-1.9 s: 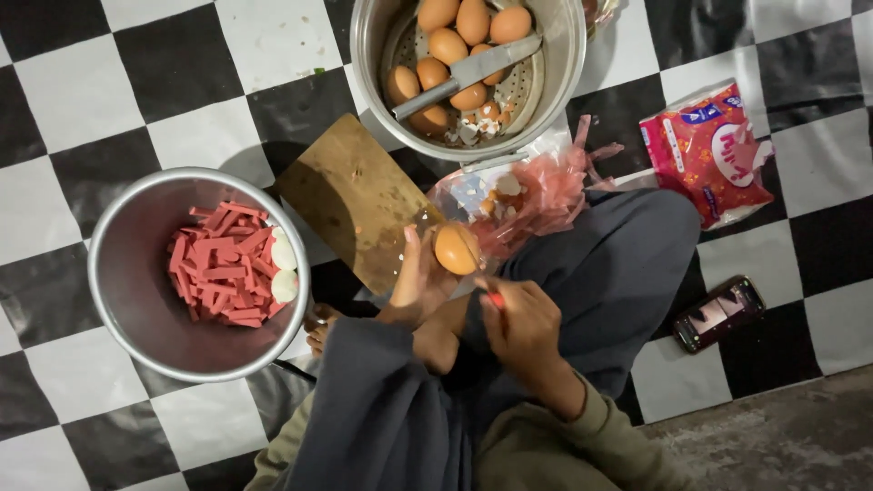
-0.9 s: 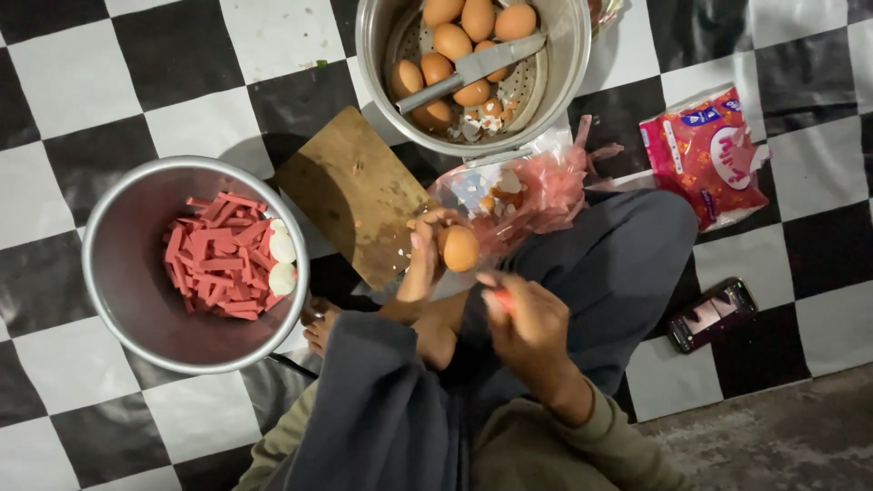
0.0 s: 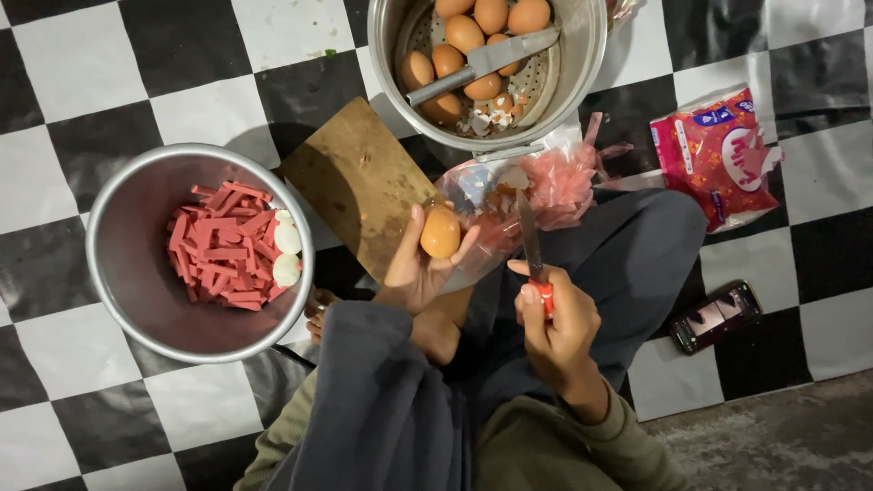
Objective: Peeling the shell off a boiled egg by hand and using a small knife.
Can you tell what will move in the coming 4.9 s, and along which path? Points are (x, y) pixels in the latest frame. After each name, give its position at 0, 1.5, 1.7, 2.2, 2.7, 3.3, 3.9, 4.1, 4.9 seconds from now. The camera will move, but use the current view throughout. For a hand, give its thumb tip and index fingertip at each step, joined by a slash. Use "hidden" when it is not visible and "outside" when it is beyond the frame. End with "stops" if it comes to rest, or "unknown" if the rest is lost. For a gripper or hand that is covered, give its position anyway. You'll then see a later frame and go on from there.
brown boiled egg: (441, 232) (462, 231) (465, 235) (461, 237) (448, 225) (423, 231) (428, 235) (441, 240) (462, 248)
small red-handled knife: (533, 256) (514, 284) (508, 291) (505, 283) (476, 281) (452, 222) (398, 219) stops
left hand: (416, 205)/(448, 203) (438, 217)/(473, 200) (440, 220)/(472, 203) (435, 216)/(466, 198) (417, 207)/(444, 198) (419, 223)/(410, 206) (441, 247)/(426, 209) (457, 259)/(442, 214) (484, 269)/(460, 224)
right hand: (531, 282)/(516, 271) (502, 304)/(501, 286) (500, 301)/(500, 276) (494, 294)/(497, 274) (470, 290)/(476, 278) (473, 249)/(468, 237) (456, 211)/(446, 205) (455, 239)/(458, 208) (467, 244)/(466, 221)

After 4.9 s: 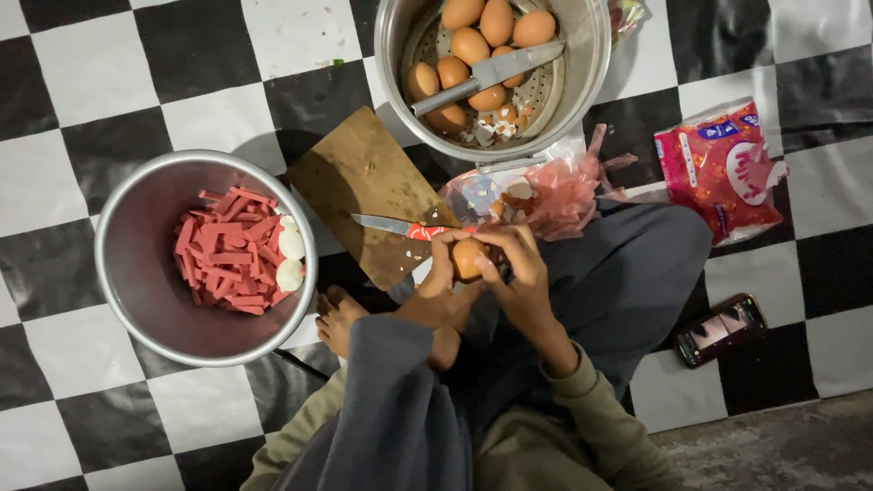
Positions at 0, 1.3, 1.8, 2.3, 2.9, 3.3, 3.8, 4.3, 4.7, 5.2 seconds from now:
left hand: (491, 279)/(467, 234) (499, 285)/(482, 243) (497, 295)/(467, 240) (488, 291)/(464, 247) (493, 293)/(467, 252) (495, 293)/(467, 253) (498, 290)/(467, 251) (487, 281)/(466, 248) (493, 288)/(464, 251) (482, 284)/(476, 230)
right hand: (475, 254)/(474, 232) (509, 242)/(488, 241) (491, 259)/(490, 231) (489, 257)/(469, 236) (498, 260)/(475, 236) (498, 261)/(483, 225) (499, 257)/(484, 220) (485, 258)/(481, 252) (510, 244)/(511, 244) (544, 232)/(541, 234)

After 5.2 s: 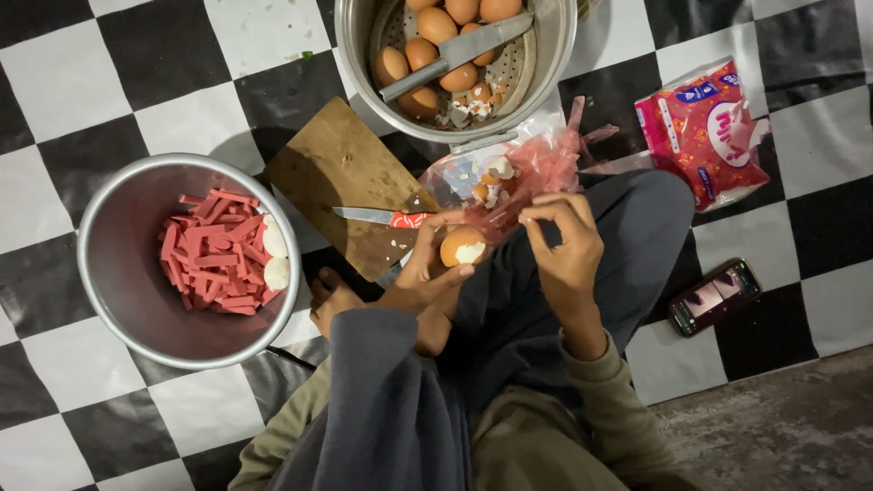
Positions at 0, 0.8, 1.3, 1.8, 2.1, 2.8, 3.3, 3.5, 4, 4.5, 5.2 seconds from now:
left hand: (467, 268)/(457, 213) (474, 275)/(474, 230) (472, 286)/(470, 236) (475, 277)/(452, 238) (475, 264)/(451, 238) (478, 268)/(450, 242) (470, 255)/(449, 211) (468, 256)/(456, 208) (483, 267)/(480, 224) (479, 267)/(480, 224) (478, 274)/(465, 232)
right hand: (525, 209)/(522, 211) (483, 243)/(471, 235) (517, 215)/(500, 207) (501, 230)/(500, 214) (476, 245)/(462, 227) (494, 240)/(465, 271) (482, 233)/(473, 226) (498, 225)/(488, 215) (474, 236)/(467, 224) (471, 234)/(466, 231) (508, 220)/(496, 200)

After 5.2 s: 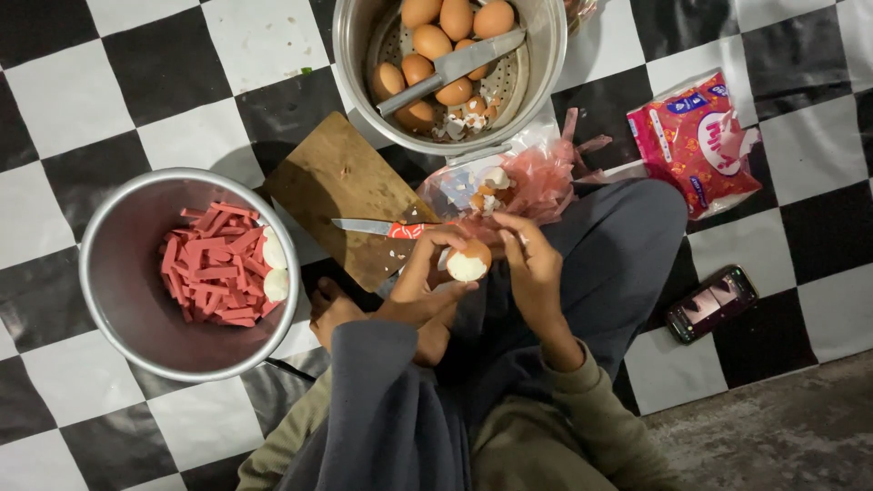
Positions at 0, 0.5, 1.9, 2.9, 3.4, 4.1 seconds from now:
brown boiled egg: (468, 261) (459, 255) (452, 239) (454, 242) stops
left hand: (476, 286)/(462, 245) (470, 270)/(454, 247) (458, 257)/(442, 222) (459, 261)/(451, 217) (461, 265)/(453, 219) (466, 270)/(451, 229)
right hand: (504, 232)/(492, 213) (467, 258)/(460, 219) (461, 250)/(461, 243) (466, 248)/(469, 221) (476, 237)/(472, 224) (468, 245)/(466, 233)

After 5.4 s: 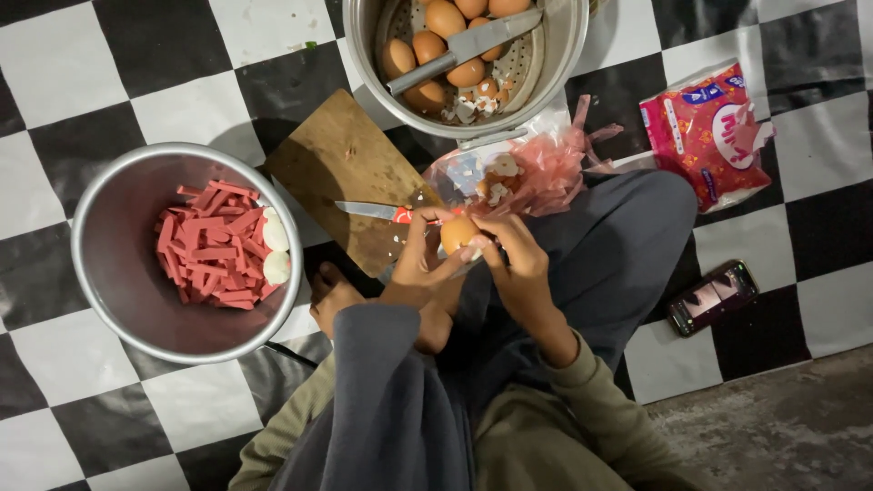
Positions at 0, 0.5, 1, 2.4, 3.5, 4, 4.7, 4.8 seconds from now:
brown boiled egg: (460, 236) (461, 241) (465, 242) (474, 248) (442, 236) (454, 240) stops
left hand: (467, 251)/(448, 218) (471, 254)/(452, 224) (468, 256)/(456, 219) (468, 257)/(473, 215) (439, 254)/(423, 214) (443, 229)/(459, 220) (445, 228)/(462, 223) (439, 227)/(454, 215)
right hand: (471, 233)/(468, 217) (477, 236)/(471, 223) (502, 214)/(500, 201) (492, 244)/(487, 238) (461, 246)/(454, 224) (467, 249)/(459, 212) (484, 240)/(473, 222) (486, 235)/(478, 221)

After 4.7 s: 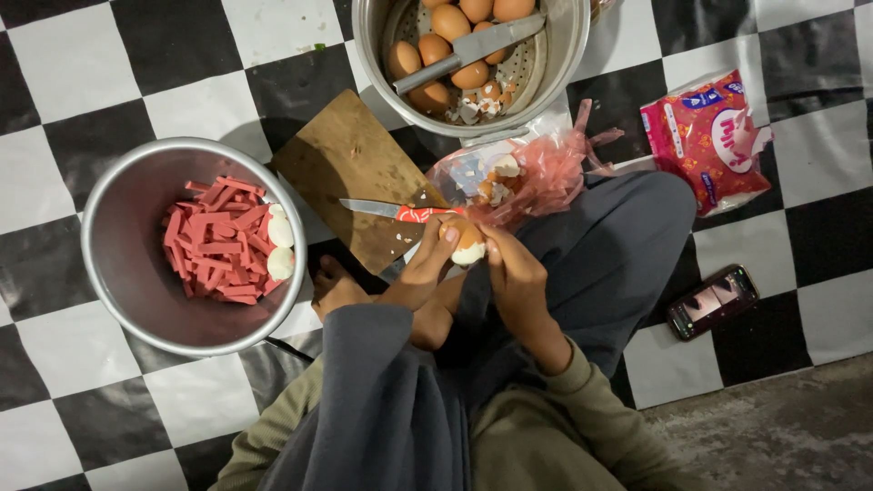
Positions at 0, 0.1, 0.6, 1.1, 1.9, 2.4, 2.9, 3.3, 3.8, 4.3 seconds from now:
brown boiled egg: (464, 241) (462, 238) (458, 234) (470, 238) (452, 232) (459, 246) (463, 251) (458, 262) stops
right hand: (489, 240)/(478, 222) (490, 235)/(483, 221) (471, 242)/(481, 224) (501, 224)/(498, 222) (673, 264)/(719, 286) (713, 242)/(742, 247) (447, 272)/(453, 229) (459, 258)/(460, 224) (457, 254)/(450, 225) (468, 244)/(453, 224)

